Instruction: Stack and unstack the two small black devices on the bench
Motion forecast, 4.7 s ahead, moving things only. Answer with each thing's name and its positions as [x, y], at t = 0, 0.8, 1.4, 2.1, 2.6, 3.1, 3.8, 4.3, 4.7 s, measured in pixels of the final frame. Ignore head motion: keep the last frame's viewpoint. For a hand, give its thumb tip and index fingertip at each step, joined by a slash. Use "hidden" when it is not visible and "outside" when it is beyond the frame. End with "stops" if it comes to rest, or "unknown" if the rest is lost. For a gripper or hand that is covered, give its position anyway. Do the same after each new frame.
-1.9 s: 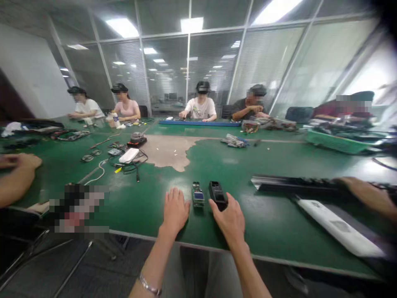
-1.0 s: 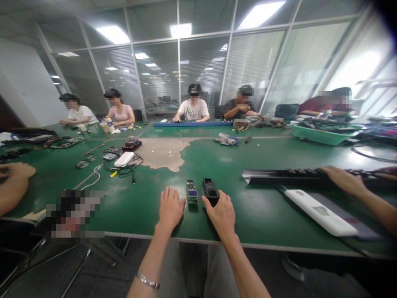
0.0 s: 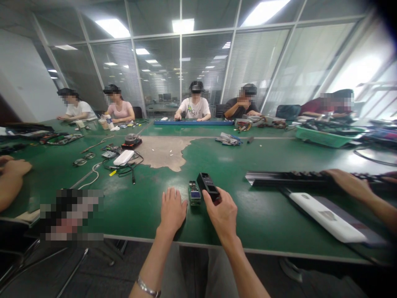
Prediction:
black plastic device casing: [208, 187] [194, 191] [194, 193] [194, 194] [194, 194] [194, 193] [195, 192] [208, 186] [212, 192]
right hand: [207, 192]/[213, 189] [192, 196]/[200, 190] [191, 199]/[199, 196] [192, 201]/[198, 196] [190, 200]/[203, 191] [190, 198]/[198, 196] [191, 197]/[198, 194] [205, 191]/[212, 187] [208, 196]/[215, 195]

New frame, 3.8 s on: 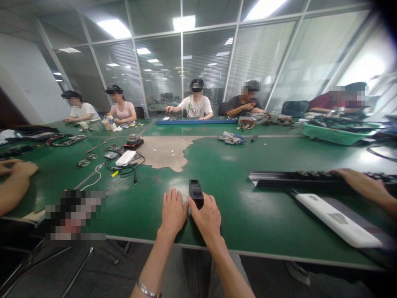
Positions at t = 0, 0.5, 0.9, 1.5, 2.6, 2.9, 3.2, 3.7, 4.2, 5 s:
black plastic device casing: [196, 193] [210, 187] [214, 193] [213, 194] [213, 195] [202, 187] [195, 189] [194, 195] stops
right hand: [192, 198]/[199, 196] [206, 192]/[214, 189] [210, 197]/[217, 196] [209, 202]/[224, 192] [211, 200]/[218, 194] [200, 193]/[207, 187] [192, 194]/[201, 188] [191, 203]/[202, 192] [193, 203]/[203, 194] [189, 201]/[200, 193]

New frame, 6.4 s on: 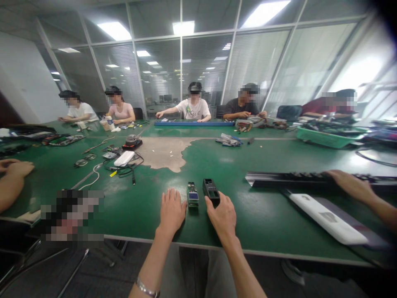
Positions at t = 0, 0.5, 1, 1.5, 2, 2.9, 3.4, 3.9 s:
black plastic device casing: [211, 191] [212, 194] [212, 194] [204, 187] [192, 187] [192, 194] stops
right hand: [209, 197]/[217, 193] [207, 200]/[219, 194] [207, 199]/[220, 193] [202, 191]/[208, 188] [189, 191]/[196, 189] [188, 199]/[202, 192] [188, 200]/[199, 195] [188, 197]/[196, 196]

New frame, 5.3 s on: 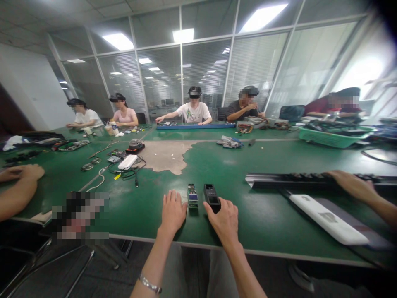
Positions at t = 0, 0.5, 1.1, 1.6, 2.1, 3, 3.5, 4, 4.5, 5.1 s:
black plastic device casing: [212, 197] [212, 196] [211, 196] [210, 195] [194, 187] [191, 195] [192, 195] [191, 195] [191, 189] [209, 193]
right hand: [206, 203]/[218, 199] [206, 202]/[221, 194] [206, 202]/[220, 195] [209, 202]/[219, 193] [191, 192]/[202, 183] [186, 199]/[198, 190] [187, 203]/[199, 196] [185, 201]/[198, 195] [187, 194]/[195, 193] [206, 196]/[214, 195]

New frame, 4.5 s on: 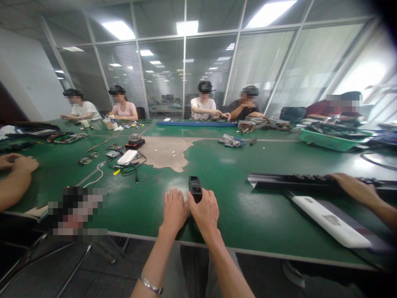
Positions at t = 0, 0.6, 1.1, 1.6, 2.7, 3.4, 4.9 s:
black plastic device casing: [195, 188] [214, 192] [213, 195] [214, 194] [197, 186] [195, 193] [196, 190]
right hand: [191, 193]/[199, 192] [210, 196]/[218, 194] [208, 201]/[221, 195] [209, 200]/[222, 195] [193, 190]/[199, 190] [190, 200]/[204, 190] [192, 195]/[199, 193]

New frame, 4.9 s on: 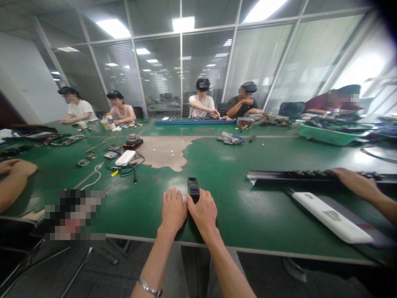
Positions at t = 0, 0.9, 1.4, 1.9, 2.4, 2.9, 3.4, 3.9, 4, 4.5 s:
black plastic device casing: [194, 190] [212, 189] [211, 191] [212, 191] [212, 190] [195, 183] [192, 186] [193, 189] stops
right hand: [190, 195]/[197, 193] [210, 195]/[218, 192] [208, 198]/[221, 191] [208, 197]/[222, 190] [209, 194]/[215, 193] [192, 185]/[199, 185] [189, 190]/[196, 190] [190, 194]/[198, 190] [189, 195]/[200, 188] [191, 199]/[200, 191]

